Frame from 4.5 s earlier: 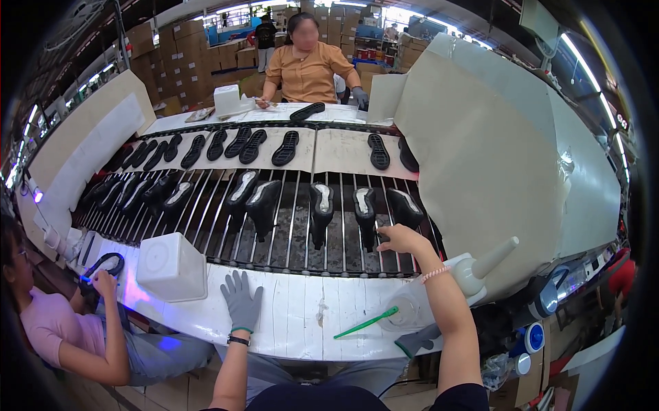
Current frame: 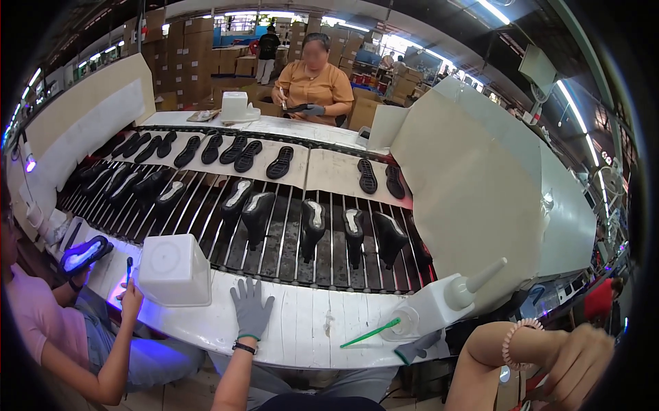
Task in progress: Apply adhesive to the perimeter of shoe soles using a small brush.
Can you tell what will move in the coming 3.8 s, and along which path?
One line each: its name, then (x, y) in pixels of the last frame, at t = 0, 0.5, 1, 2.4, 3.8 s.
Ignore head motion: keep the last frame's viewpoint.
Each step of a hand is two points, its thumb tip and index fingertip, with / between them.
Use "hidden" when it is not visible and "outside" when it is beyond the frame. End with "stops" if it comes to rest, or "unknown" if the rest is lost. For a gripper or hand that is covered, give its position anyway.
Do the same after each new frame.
left hand: (273, 300)/(257, 281) (272, 300)/(256, 283) (269, 300)/(254, 283) (219, 326)/(207, 309) (166, 283)/(150, 263)

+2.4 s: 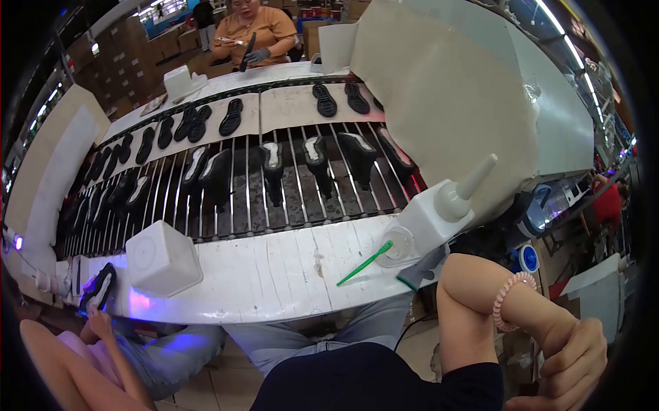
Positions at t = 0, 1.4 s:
left hand: (209, 301)/(194, 288) (136, 281)/(118, 269)

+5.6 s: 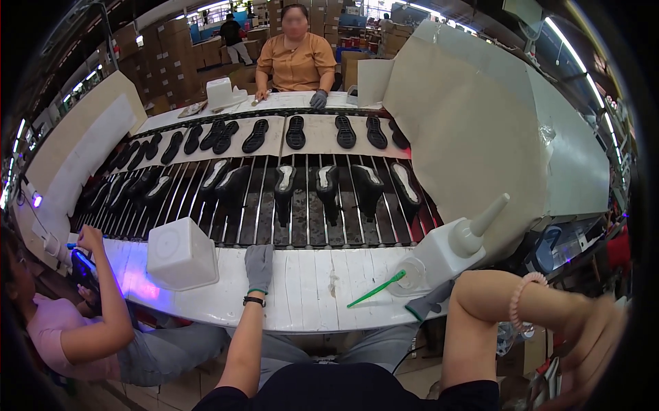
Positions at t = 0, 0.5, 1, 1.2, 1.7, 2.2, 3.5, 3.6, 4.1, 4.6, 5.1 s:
black ankle boot with white underside: (284, 189) (284, 189) (284, 189) (284, 189) (284, 189) (284, 189) (308, 290) (314, 301) (282, 308) (310, 322) (311, 319)
green toothbrush: (377, 289) (377, 289) (377, 289) (377, 289) (377, 289) (377, 289) (377, 289) (377, 289) (377, 289) (415, 305) (425, 288)
left hand: (270, 250)/(270, 249) (268, 250)/(268, 248) (270, 251)/(270, 250) (273, 250)/(273, 248) (310, 255)/(292, 242) (314, 253)/(295, 239) (281, 280)/(310, 264) (284, 292)/(311, 275) (301, 315)/(286, 298) (326, 332)/(318, 310) (319, 329)/(314, 306)

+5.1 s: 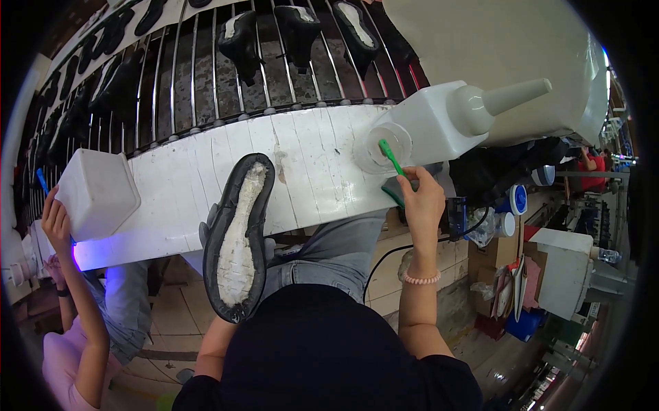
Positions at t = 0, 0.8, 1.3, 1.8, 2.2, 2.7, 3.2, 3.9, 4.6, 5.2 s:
black ankle boot with white underside: (239, 236) (267, 233) (272, 233) (271, 233) (272, 233) (267, 232) (270, 229) (253, 225) (266, 220) (266, 233)
green toothbrush: (395, 164) (366, 173) (309, 204) (310, 167) (313, 163) (306, 273) (312, 242) (396, 156) (320, 253) (318, 241)
left hand: (254, 247)/(240, 214) (294, 239)/(241, 216) (298, 238)/(251, 223) (306, 233)/(252, 223) (304, 230)/(251, 222) (288, 228)/(249, 221) (285, 219)/(256, 206) (289, 228)/(245, 187) (300, 222)/(261, 189) (298, 236)/(263, 192)
right hand: (402, 178)/(407, 172) (371, 179)/(365, 172) (311, 215)/(312, 209) (317, 178)/(322, 178) (318, 175)/(323, 180) (313, 278)/(316, 270) (317, 251)/(320, 244) (403, 172)/(410, 171) (321, 263)/(318, 250) (314, 259)/(315, 245)

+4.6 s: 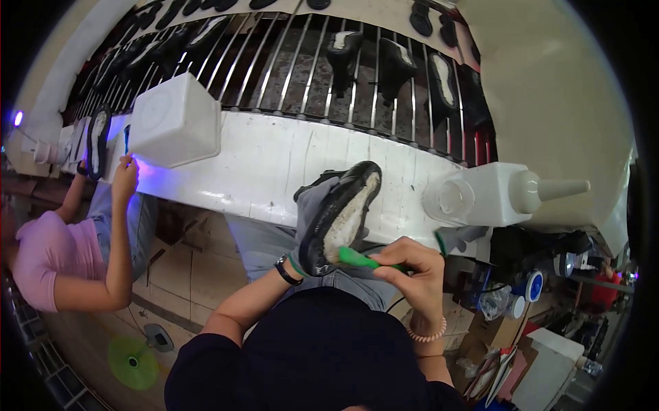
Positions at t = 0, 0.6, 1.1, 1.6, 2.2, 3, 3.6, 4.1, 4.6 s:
black ankle boot with white underside: (340, 216) (345, 225) (352, 220) (368, 205) (371, 202) (317, 159) (340, 213) (374, 220) (385, 217)
green toothbrush: (371, 263) (373, 252) (379, 239) (418, 205) (399, 217) (458, 212) (431, 202) (422, 209) (438, 149)
left hand: (363, 231)/(343, 189) (360, 241)/(352, 191) (354, 253)/(377, 193) (360, 246)/(385, 189) (357, 243)/(380, 187) (314, 195)/(317, 159) (318, 182)/(339, 185) (371, 211)/(371, 185) (390, 240)/(379, 182)
right hand: (375, 268)/(378, 257) (374, 262)/(382, 249) (387, 247)/(394, 238) (425, 216)/(434, 208) (421, 228)/(430, 218) (460, 224)/(465, 226) (438, 216)/(433, 208) (427, 219)/(431, 210) (446, 165)/(449, 162)

